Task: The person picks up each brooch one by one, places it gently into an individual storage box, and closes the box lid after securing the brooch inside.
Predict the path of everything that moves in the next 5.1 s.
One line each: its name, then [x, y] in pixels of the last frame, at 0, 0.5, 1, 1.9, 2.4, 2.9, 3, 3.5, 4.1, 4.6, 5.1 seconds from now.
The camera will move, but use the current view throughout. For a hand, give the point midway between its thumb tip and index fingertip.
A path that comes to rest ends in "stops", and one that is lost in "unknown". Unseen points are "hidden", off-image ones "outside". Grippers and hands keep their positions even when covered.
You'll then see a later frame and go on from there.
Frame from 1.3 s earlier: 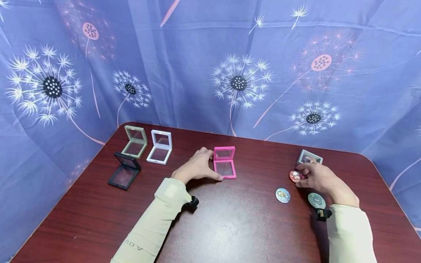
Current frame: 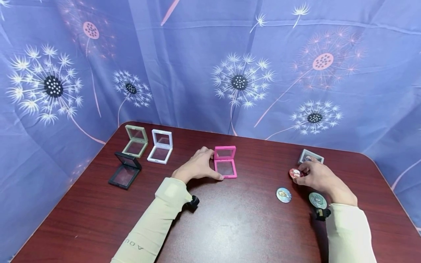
red round brooch: [296, 174] [290, 172] [282, 169] [270, 167] [263, 168] [254, 165] [253, 165] [243, 162] [233, 160] [230, 162] [226, 166]
right hand: [300, 176] [294, 174] [287, 172] [274, 170] [267, 170] [258, 168] [257, 168] [247, 165] [238, 163] [234, 164] [231, 168]

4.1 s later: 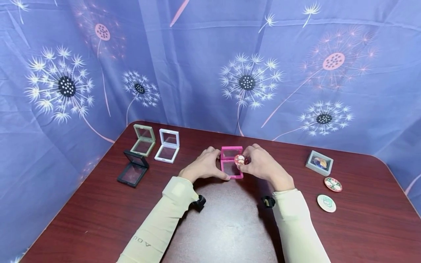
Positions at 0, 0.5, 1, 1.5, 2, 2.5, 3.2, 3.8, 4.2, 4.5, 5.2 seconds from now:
red round brooch: [240, 160] [236, 163] [233, 166] stops
right hand: [245, 163] [241, 164] [237, 168] [235, 168] [235, 168] [235, 168] [234, 169] [234, 168] [239, 158] [241, 153] [242, 151]

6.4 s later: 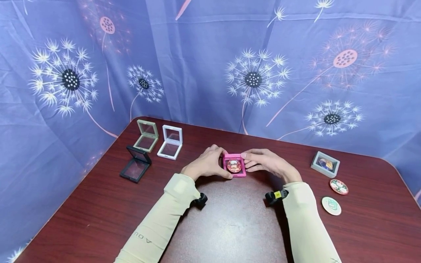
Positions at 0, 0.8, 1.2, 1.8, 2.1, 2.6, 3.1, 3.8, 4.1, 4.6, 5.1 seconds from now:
right hand: [245, 156] [243, 162] [243, 163] [243, 165] stops

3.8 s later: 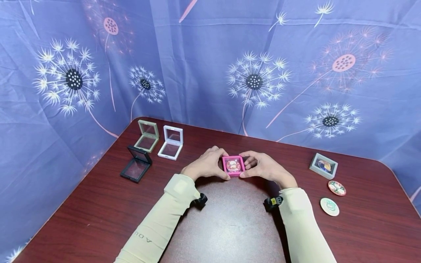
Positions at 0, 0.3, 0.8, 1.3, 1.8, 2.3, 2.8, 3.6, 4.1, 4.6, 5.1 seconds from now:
red round brooch: [234, 166] [234, 166] [234, 166] [234, 166] [238, 164] [245, 163] [250, 163] [260, 162] [266, 160] [272, 160] [274, 160]
pink storage box: [234, 166] [234, 165] [233, 165] [234, 165] [238, 164] [245, 163] [250, 163] [260, 162] [266, 160] [272, 160] [274, 160]
left hand: [231, 169] [231, 169] [231, 168] [229, 167] [225, 166] [222, 163] [216, 161] [201, 150] [192, 144] [168, 133] [146, 127]
right hand: [242, 166] [242, 166] [242, 167] [243, 167] [248, 166] [255, 165] [259, 165] [269, 163] [275, 163] [281, 163] [284, 162]

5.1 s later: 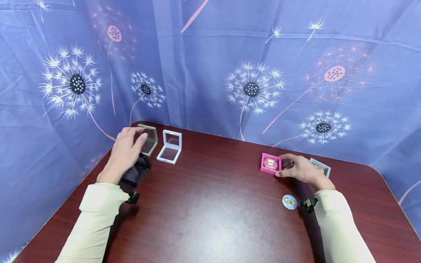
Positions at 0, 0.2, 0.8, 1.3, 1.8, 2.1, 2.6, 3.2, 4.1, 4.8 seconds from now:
red round brooch: [270, 164] [272, 163] [274, 163] [276, 163] [276, 163] [276, 163] [276, 164] [278, 163] [280, 161] [282, 160]
pink storage box: [270, 164] [272, 163] [274, 163] [276, 163] [276, 163] [276, 163] [276, 164] [278, 163] [280, 162] [282, 161]
black storage box: [137, 169] [137, 169] [137, 169] [137, 169] [136, 167] [137, 167] [139, 167] [153, 169] [169, 172] [181, 174]
left hand: [146, 131] [136, 130] [129, 144] [132, 152] [135, 156] [137, 159] [138, 160] [151, 163] [166, 166] [179, 168]
right hand: [280, 166] [281, 166] [283, 166] [284, 165] [285, 165] [285, 165] [285, 166] [287, 165] [290, 164] [291, 163]

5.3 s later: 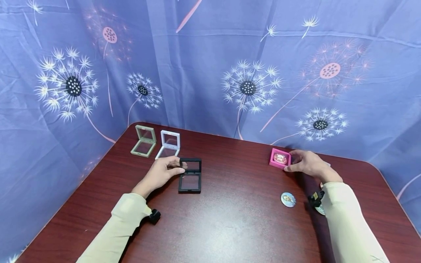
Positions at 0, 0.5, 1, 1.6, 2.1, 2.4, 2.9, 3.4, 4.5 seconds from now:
black storage box: [190, 175] [200, 176] [209, 177] [216, 178] [220, 179] stops
left hand: [187, 168] [196, 170] [205, 171] [213, 171] [217, 172] [218, 171] [218, 170] [219, 170] [221, 185]

